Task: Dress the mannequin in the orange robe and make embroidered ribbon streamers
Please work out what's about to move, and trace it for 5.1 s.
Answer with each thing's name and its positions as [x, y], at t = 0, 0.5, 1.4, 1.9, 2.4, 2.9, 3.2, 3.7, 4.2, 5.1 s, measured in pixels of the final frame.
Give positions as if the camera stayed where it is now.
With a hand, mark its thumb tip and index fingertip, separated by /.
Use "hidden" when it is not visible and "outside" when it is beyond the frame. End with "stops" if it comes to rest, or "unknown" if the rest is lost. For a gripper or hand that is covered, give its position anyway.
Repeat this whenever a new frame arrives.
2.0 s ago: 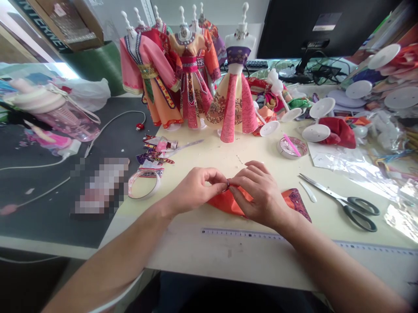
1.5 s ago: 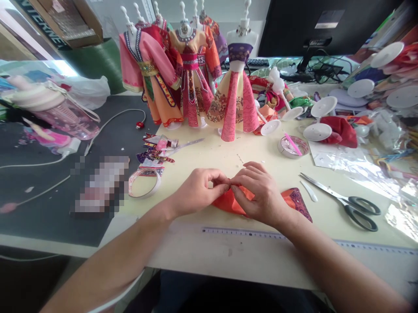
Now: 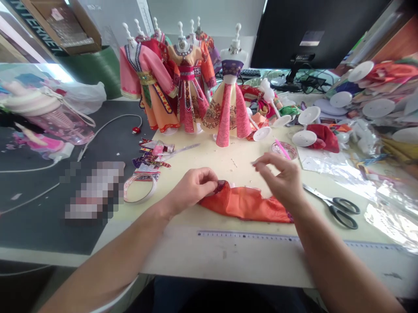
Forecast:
orange doll robe with purple cuffs: [247, 203] [249, 205] [243, 204] [241, 211] [241, 220] [235, 220] [231, 219] [236, 211] [232, 205] [223, 199]
left hand: [220, 184]/[217, 188] [221, 184]/[217, 189] [220, 182]/[222, 188] [208, 205]/[214, 203] [199, 222]/[207, 222] [197, 224]/[203, 225] [199, 210]/[204, 208] [216, 187]/[219, 190] [215, 188]/[217, 189] [210, 187]/[211, 189]
right hand: [265, 164]/[259, 168] [297, 151]/[291, 154] [230, 187]/[224, 177] [230, 193]/[222, 182] [209, 196]/[206, 189] [202, 191]/[203, 196] [202, 188]/[203, 193] [216, 175]/[218, 177] [226, 180]/[226, 180] [225, 186]/[219, 186]

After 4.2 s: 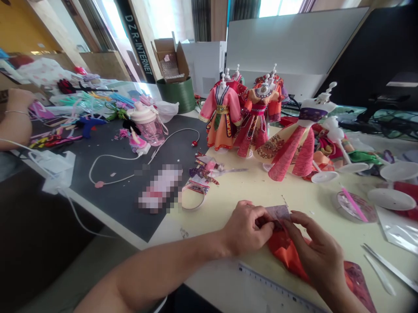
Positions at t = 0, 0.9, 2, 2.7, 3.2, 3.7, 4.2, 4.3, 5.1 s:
orange doll robe with purple cuffs: [293, 255] [284, 244] [291, 249] [292, 247] [289, 245] [286, 247] [284, 246] [284, 247] [292, 247]
left hand: [272, 226]/[273, 227] [267, 223]/[268, 226] [271, 217]/[267, 222] [269, 217]/[267, 223] [270, 221]/[268, 226] [270, 223]/[270, 225] [270, 223]/[270, 225] [271, 223]/[270, 226] [266, 211]/[265, 219]
right hand: [287, 222]/[285, 222] [287, 230]/[282, 227] [292, 229]/[287, 226] [286, 228]/[283, 224] [286, 228]/[281, 221] [286, 228]/[277, 219] [286, 228]/[276, 218] stops

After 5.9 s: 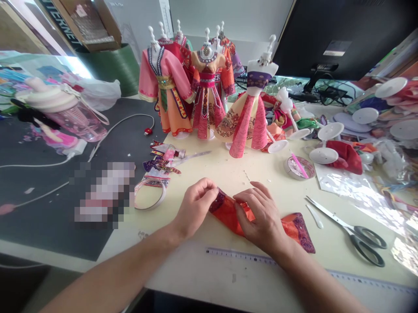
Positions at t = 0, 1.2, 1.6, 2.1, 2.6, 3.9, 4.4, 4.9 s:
left hand: [218, 189]/[216, 198] [215, 186]/[213, 194] [215, 185]/[215, 193] [221, 195]/[221, 186] [225, 196]/[218, 177] [220, 188]/[219, 177] [229, 199]/[219, 175] [226, 196]/[220, 177]

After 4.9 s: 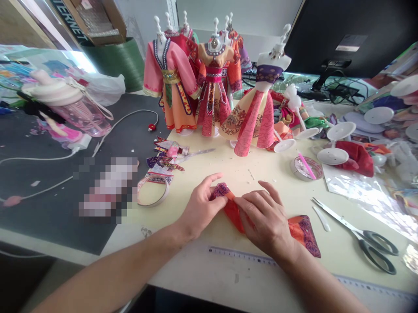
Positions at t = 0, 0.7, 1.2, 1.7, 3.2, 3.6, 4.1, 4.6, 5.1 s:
orange doll robe with purple cuffs: [247, 220] [246, 220] [250, 220] [252, 220] [252, 219] [260, 223] [253, 222] [265, 229] [250, 221]
left hand: [230, 195]/[225, 175] [226, 185]/[228, 188] [224, 184]/[225, 187] [231, 191]/[233, 194] [218, 182]/[219, 167] [232, 199]/[232, 198] [219, 231]/[227, 225] [235, 229]/[234, 226] [227, 211]/[232, 202]
right hand: [243, 204]/[235, 202] [245, 205]/[234, 203] [244, 206]/[235, 203] [238, 203]/[237, 211] [276, 178]/[270, 178] [277, 179]/[270, 181] [285, 250]/[280, 245] [311, 247]/[303, 245] [286, 219]/[279, 213]

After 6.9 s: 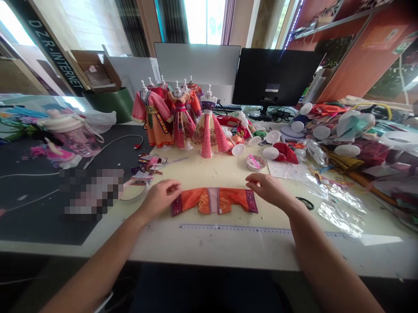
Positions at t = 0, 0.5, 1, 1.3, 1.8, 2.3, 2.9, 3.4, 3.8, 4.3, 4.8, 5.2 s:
orange doll robe with purple cuffs: [214, 200] [214, 200] [212, 200] [213, 201] [213, 201] [213, 201] [213, 200] [214, 201] [215, 200] [214, 199] [214, 200] [214, 188]
left hand: [181, 189]/[182, 185] [182, 190]/[182, 187] [181, 191]/[182, 192] [169, 192]/[168, 198] [175, 196]/[174, 200] [176, 190]/[173, 181] [176, 191]/[178, 179] [211, 190]/[204, 194] [209, 189]/[207, 194] [207, 191]/[207, 192] [207, 191]/[207, 193] [205, 178]/[205, 181]
right hand: [249, 183]/[246, 182] [243, 187]/[241, 185] [235, 192]/[234, 192] [234, 192]/[233, 192] [233, 191]/[232, 191] [235, 190]/[232, 190] [233, 190]/[230, 189] [223, 192]/[224, 197] [223, 189]/[226, 196] [222, 189]/[223, 191] [216, 190]/[219, 182] [226, 178]/[224, 181]

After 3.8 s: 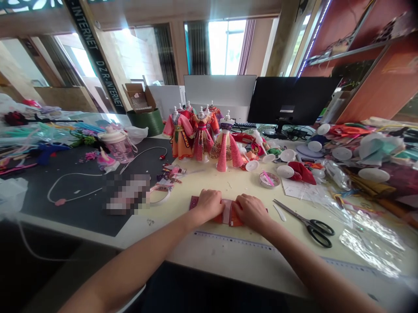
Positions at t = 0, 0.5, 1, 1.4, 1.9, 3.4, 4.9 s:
orange doll robe with purple cuffs: [228, 212] [227, 211] [227, 212] [228, 200] [227, 172] [230, 104] [225, 120]
left hand: [223, 201]/[221, 205] [221, 202]/[221, 203] [222, 202]/[221, 204] [221, 190]/[220, 192] [220, 159]/[220, 161] [220, 96]/[222, 97] [218, 112]/[217, 114]
right hand: [236, 202]/[239, 209] [236, 201]/[236, 204] [230, 202]/[233, 195] [240, 191]/[238, 194] [237, 160]/[237, 164] [242, 97]/[239, 100] [233, 115]/[231, 119]

